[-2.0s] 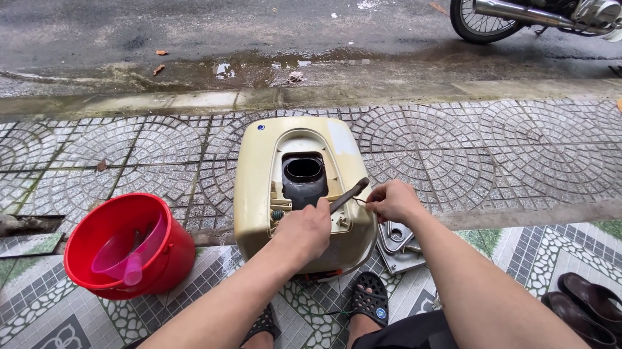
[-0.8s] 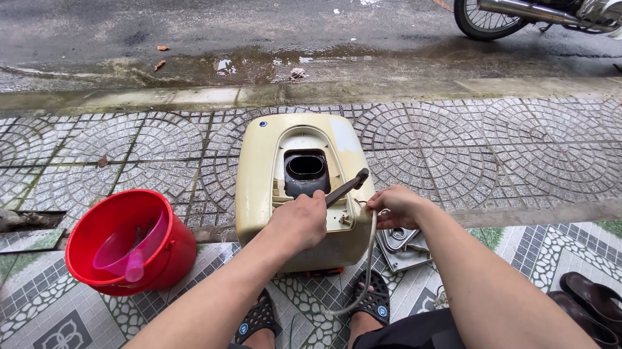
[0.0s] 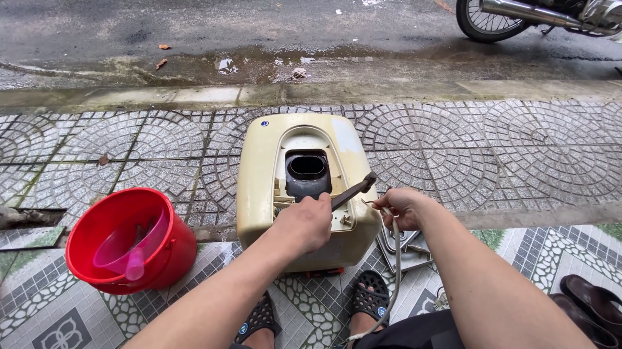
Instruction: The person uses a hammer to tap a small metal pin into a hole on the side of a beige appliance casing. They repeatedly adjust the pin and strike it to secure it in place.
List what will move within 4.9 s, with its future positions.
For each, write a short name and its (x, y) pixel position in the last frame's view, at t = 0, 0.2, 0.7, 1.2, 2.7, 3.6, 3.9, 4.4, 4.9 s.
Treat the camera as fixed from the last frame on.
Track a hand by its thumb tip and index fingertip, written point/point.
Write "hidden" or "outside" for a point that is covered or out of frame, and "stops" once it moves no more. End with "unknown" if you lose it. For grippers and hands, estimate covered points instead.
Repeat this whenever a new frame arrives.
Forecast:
short grey electrical cable with exposed wire ends: (398, 262) (401, 264) (404, 264) (404, 263) (395, 248) (396, 246) (398, 242) (402, 243) (405, 242)

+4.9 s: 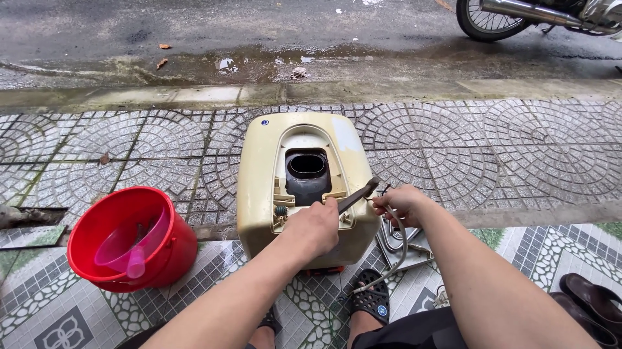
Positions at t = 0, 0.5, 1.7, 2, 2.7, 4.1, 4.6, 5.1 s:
ball-peen hammer with dark handle: (352, 199) (344, 183) (347, 185) (347, 188) (343, 187) (354, 199) stops
short grey electrical cable with exposed wire ends: (404, 240) (394, 227) (395, 233) (397, 232) (401, 234) (401, 244) stops
left hand: (329, 224)/(325, 216) (316, 213)/(315, 204) (325, 218)/(321, 206) (329, 223)/(321, 208) (330, 212)/(320, 207) (329, 232)/(325, 220) (330, 234)/(328, 221) (325, 231)/(322, 219)
right hand: (374, 202)/(378, 205) (367, 195)/(370, 194) (367, 200)/(367, 198) (368, 201)/(368, 200) (370, 202)/(372, 205) (371, 204)/(371, 210) stops

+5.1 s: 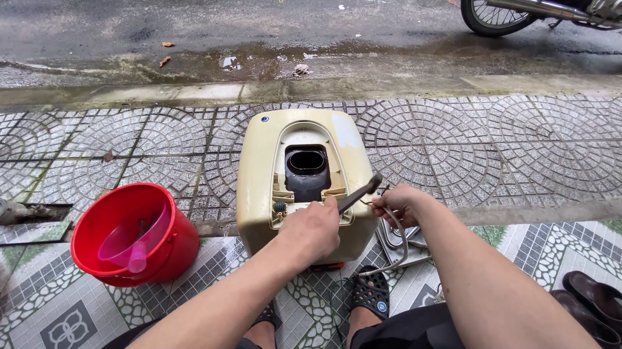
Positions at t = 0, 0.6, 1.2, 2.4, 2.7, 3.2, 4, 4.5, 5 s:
ball-peen hammer with dark handle: (354, 198) (358, 193) (355, 196) (354, 197) (350, 191) (341, 184) (344, 195) (343, 188) (346, 185)
short grey electrical cable with exposed wire ends: (404, 240) (405, 240) (406, 239) (405, 237) (404, 237) (394, 224) stops
left hand: (326, 229)/(324, 216) (331, 226)/(328, 214) (329, 226)/(326, 216) (328, 225)/(326, 216) (331, 218)/(323, 211) (325, 210)/(314, 207) (325, 222)/(316, 211) (327, 215)/(317, 208) (328, 215)/(320, 208)
right hand: (376, 203)/(377, 207) (377, 201)/(378, 206) (377, 200)/(379, 205) (373, 198)/(377, 204) (375, 196)/(383, 197) (370, 196)/(369, 193) stops

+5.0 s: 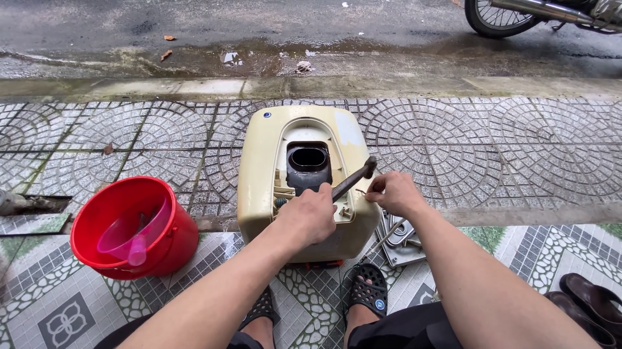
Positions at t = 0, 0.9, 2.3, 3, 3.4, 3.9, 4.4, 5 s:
ball-peen hammer with dark handle: (348, 182) (341, 181) (284, 113) (251, 107) (254, 107) (254, 108) (249, 102) (271, 96)
short grey electrical cable with exposed wire ends: (398, 226) (395, 228) (373, 198) (328, 211) (334, 193) (336, 199) (331, 207) (328, 212)
left hand: (329, 212)/(321, 206) (322, 210)/(313, 200) (317, 143)/(306, 139) (305, 132)/(283, 131) (304, 122)/(285, 125) (307, 123)/(283, 113) (315, 132)/(285, 122) (322, 143)/(305, 131)
right hand: (369, 198)/(370, 195) (369, 192)/(369, 200) (350, 148)/(351, 148) (315, 143)/(307, 133) (336, 124)/(328, 130) (350, 119)/(344, 123) (331, 137)/(339, 131) (321, 147)/(323, 135)

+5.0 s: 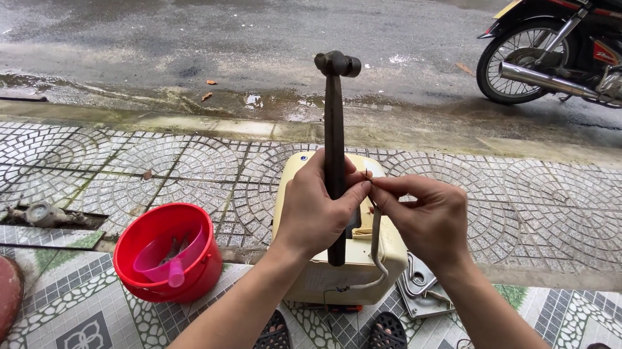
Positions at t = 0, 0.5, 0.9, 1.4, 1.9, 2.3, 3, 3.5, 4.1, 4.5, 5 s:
ball-peen hammer with dark handle: (334, 143) (305, 143) (305, 146) (305, 130) (305, 123) (310, 125) (318, 146) (322, 142) (333, 149) (330, 167) (348, 168)
short grey electrical cable with exposed wire ends: (375, 247) (359, 259) (367, 257) (394, 218) (386, 254) (400, 251) (415, 253) (420, 258) (419, 269) (395, 267) (391, 263)
left hand: (376, 187)/(359, 174) (352, 161)/(334, 157) (353, 176)/(340, 156) (370, 195)/(345, 167) (366, 192)/(341, 167) (361, 190)/(340, 167) (358, 183)/(345, 165) (361, 191)/(346, 168) (353, 204)/(345, 180) (356, 183)/(343, 176) (374, 186)/(360, 177)
right hand: (370, 189)/(374, 178) (349, 199)/(362, 165) (363, 213)/(373, 179) (382, 231)/(400, 198) (374, 216)/(382, 196) (378, 211)/(368, 195) (385, 198)/(370, 200) (380, 204)/(370, 216) (368, 211)/(366, 226) (364, 219)/(367, 203) (383, 205)/(376, 213)

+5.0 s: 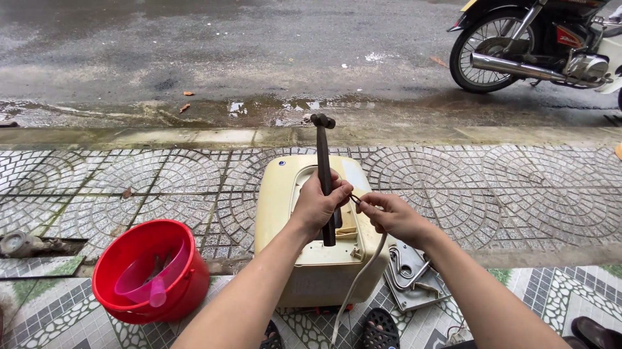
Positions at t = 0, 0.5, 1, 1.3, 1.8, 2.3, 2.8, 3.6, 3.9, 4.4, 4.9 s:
ball-peen hammer with dark handle: (324, 170) (340, 163) (339, 215) (361, 226) (362, 233) (366, 228) (365, 223) (358, 227) (370, 230) (362, 234) (358, 234)
short grey electrical cable with exposed wire ends: (372, 260) (400, 276) (411, 293) stops
left hand: (350, 186)/(336, 178) (363, 184)/(352, 177) (344, 231)/(334, 234) (351, 245)/(346, 237) (349, 251)/(342, 247) (353, 249)/(345, 245) (356, 243)/(348, 242) (348, 247)/(338, 244) (361, 250)/(350, 248) (353, 253)/(343, 251) (346, 253)/(339, 251)
right hand: (361, 204)/(354, 212) (375, 206)/(378, 218) (380, 242)/(383, 248) (385, 240)/(385, 246) (381, 240)/(382, 247) stops

